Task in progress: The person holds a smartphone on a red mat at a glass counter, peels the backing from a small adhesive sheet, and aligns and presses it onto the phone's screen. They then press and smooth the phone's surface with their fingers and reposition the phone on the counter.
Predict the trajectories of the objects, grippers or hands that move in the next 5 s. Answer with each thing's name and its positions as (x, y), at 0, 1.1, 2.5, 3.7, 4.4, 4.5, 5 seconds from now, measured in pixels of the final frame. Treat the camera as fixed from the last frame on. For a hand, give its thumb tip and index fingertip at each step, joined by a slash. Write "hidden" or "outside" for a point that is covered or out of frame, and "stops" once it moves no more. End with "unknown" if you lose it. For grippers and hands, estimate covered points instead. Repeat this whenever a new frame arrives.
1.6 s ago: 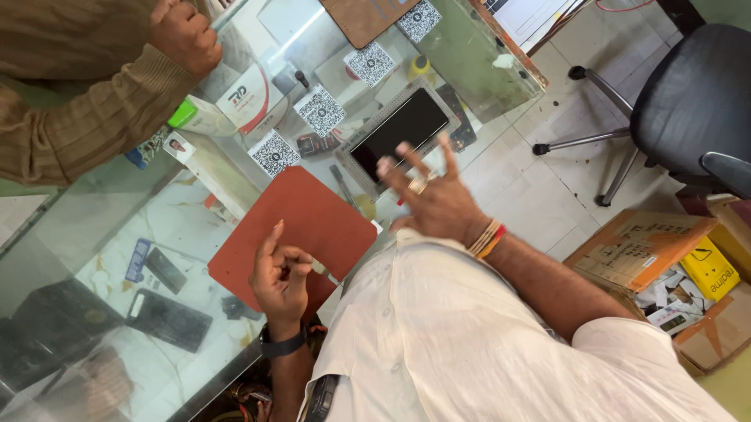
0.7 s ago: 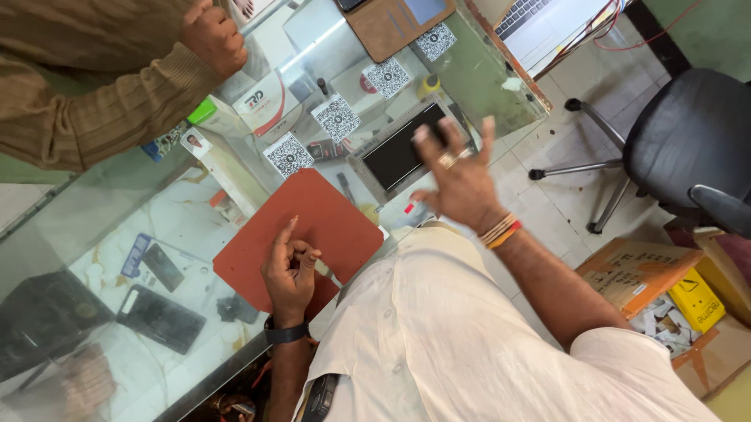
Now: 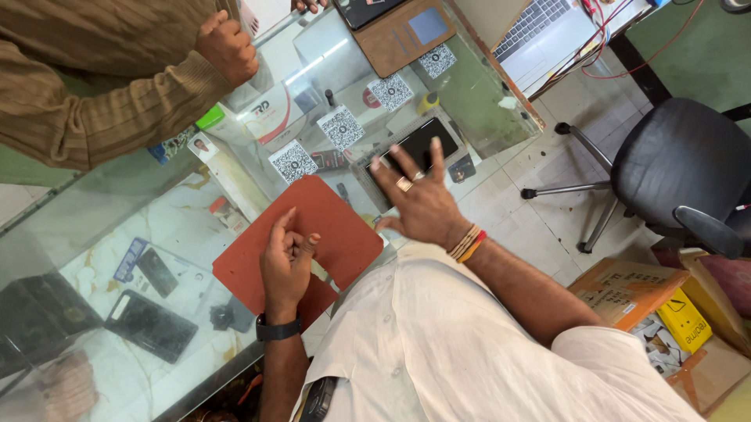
right hand: (381, 225)/(384, 160) (366, 224)/(364, 160) (433, 203)/(453, 146) (388, 247)/(388, 188) (400, 207)/(408, 146) (406, 202)/(421, 141) (394, 231)/(398, 164)

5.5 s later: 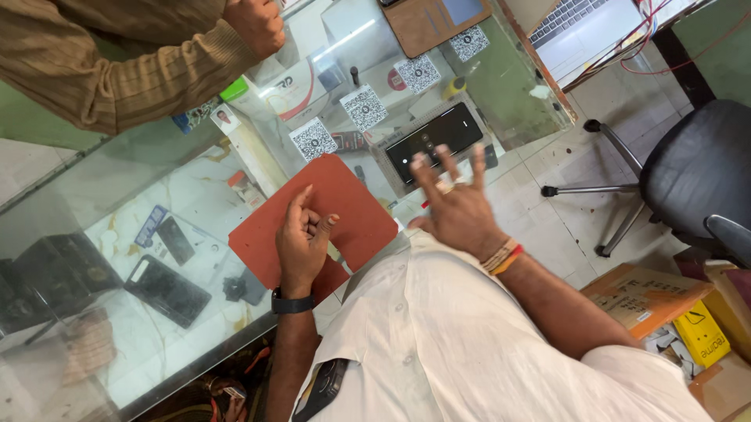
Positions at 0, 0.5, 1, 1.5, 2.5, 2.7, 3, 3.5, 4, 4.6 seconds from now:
black smartphone: (433, 143) (433, 143) (433, 143) (453, 132) (452, 131) (450, 132) stops
small white square sheet: hidden hidden hidden (497, 117) (528, 103) (540, 90) (537, 92) stops
left hand: (336, 215)/(310, 187) (335, 215)/(311, 187) (385, 203)/(364, 173) (473, 152)/(461, 102) (476, 145)/(473, 92) (473, 145)/(470, 92) (470, 145)/(467, 93) (471, 148)/(468, 96) (470, 145)/(467, 94) (468, 159)/(433, 109)
right hand: (408, 224)/(420, 158) (428, 217)/(446, 154) (460, 151)/(461, 105) (502, 118)/(498, 98) (535, 103)/(539, 101) (547, 87)/(548, 89) (547, 88)/(548, 91) (543, 92)/(543, 93) stops

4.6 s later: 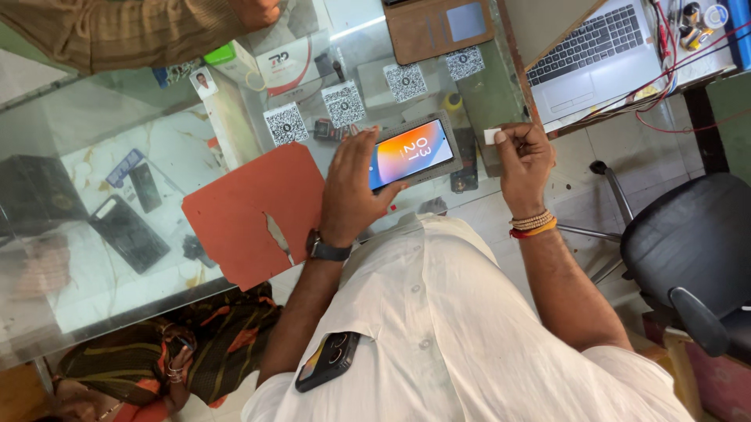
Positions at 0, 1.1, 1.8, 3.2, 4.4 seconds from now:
small white square sheet: (492, 136) (511, 124) (501, 113) (488, 121) (486, 125)
left hand: (405, 186)/(375, 129) (302, 201)/(273, 183) (250, 206)/(187, 191) (255, 199)/(195, 190) (243, 201)/(197, 196)
right hand: (498, 133)/(498, 136) (519, 124)/(521, 128) (506, 112)/(511, 119) (493, 121)/(500, 126) (491, 124)/(497, 129)

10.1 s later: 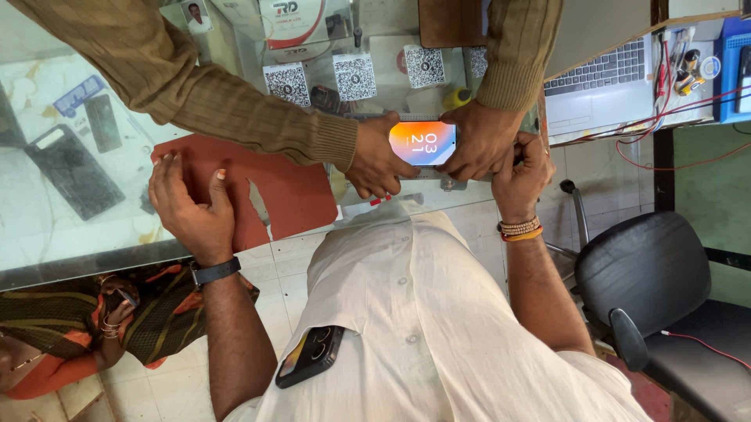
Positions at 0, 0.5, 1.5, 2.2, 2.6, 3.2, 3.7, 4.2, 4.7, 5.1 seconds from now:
small white square sheet: hidden hidden hidden (505, 135) (500, 135) (492, 139) (490, 141) (454, 168) (463, 151) (434, 217)
right hand: (511, 144)/(511, 143) (520, 137)/(520, 137) (515, 135)/(515, 137) (513, 135)/(514, 142) (507, 135)/(509, 144) (498, 137)/(502, 146) (498, 141)/(500, 149) (461, 169)/(461, 173) (471, 152)/(468, 155) (443, 213)/(437, 218)

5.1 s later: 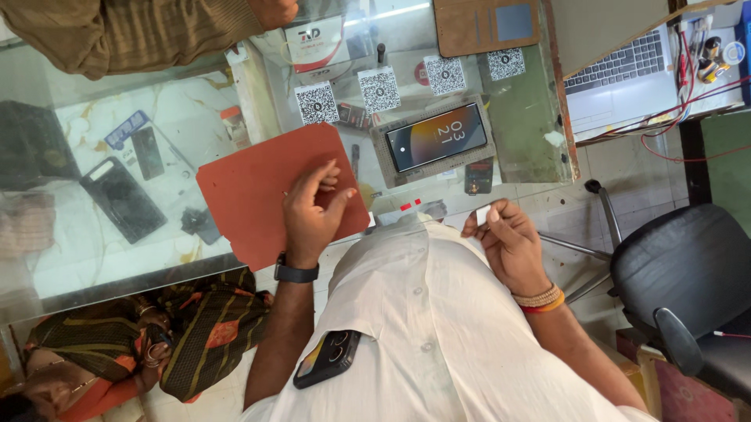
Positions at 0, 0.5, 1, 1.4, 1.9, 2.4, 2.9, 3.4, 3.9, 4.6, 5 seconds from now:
small white square sheet: (482, 215) (502, 198) (489, 135) (497, 138) (500, 153) (510, 162) (512, 160) (514, 163) (515, 161) (518, 165) (527, 145)
left hand: (352, 191)/(333, 161) (358, 194)/(341, 161) (395, 193)/(383, 154) (398, 189)/(384, 153) (384, 174)/(376, 146) (397, 200)/(393, 187) (354, 199)/(351, 194) (339, 203)/(328, 196) (311, 205)/(294, 204) (387, 207)/(374, 178) (416, 167)/(413, 95)
right hand: (491, 210)/(485, 216) (514, 195)/(504, 198) (497, 132)/(496, 138) (506, 134)/(502, 140) (510, 148)/(502, 153) (520, 157)/(510, 163) (524, 156)/(511, 161) (525, 157)/(514, 162) (525, 157)/(515, 161) (528, 161)/(522, 165) (536, 141)/(534, 144)

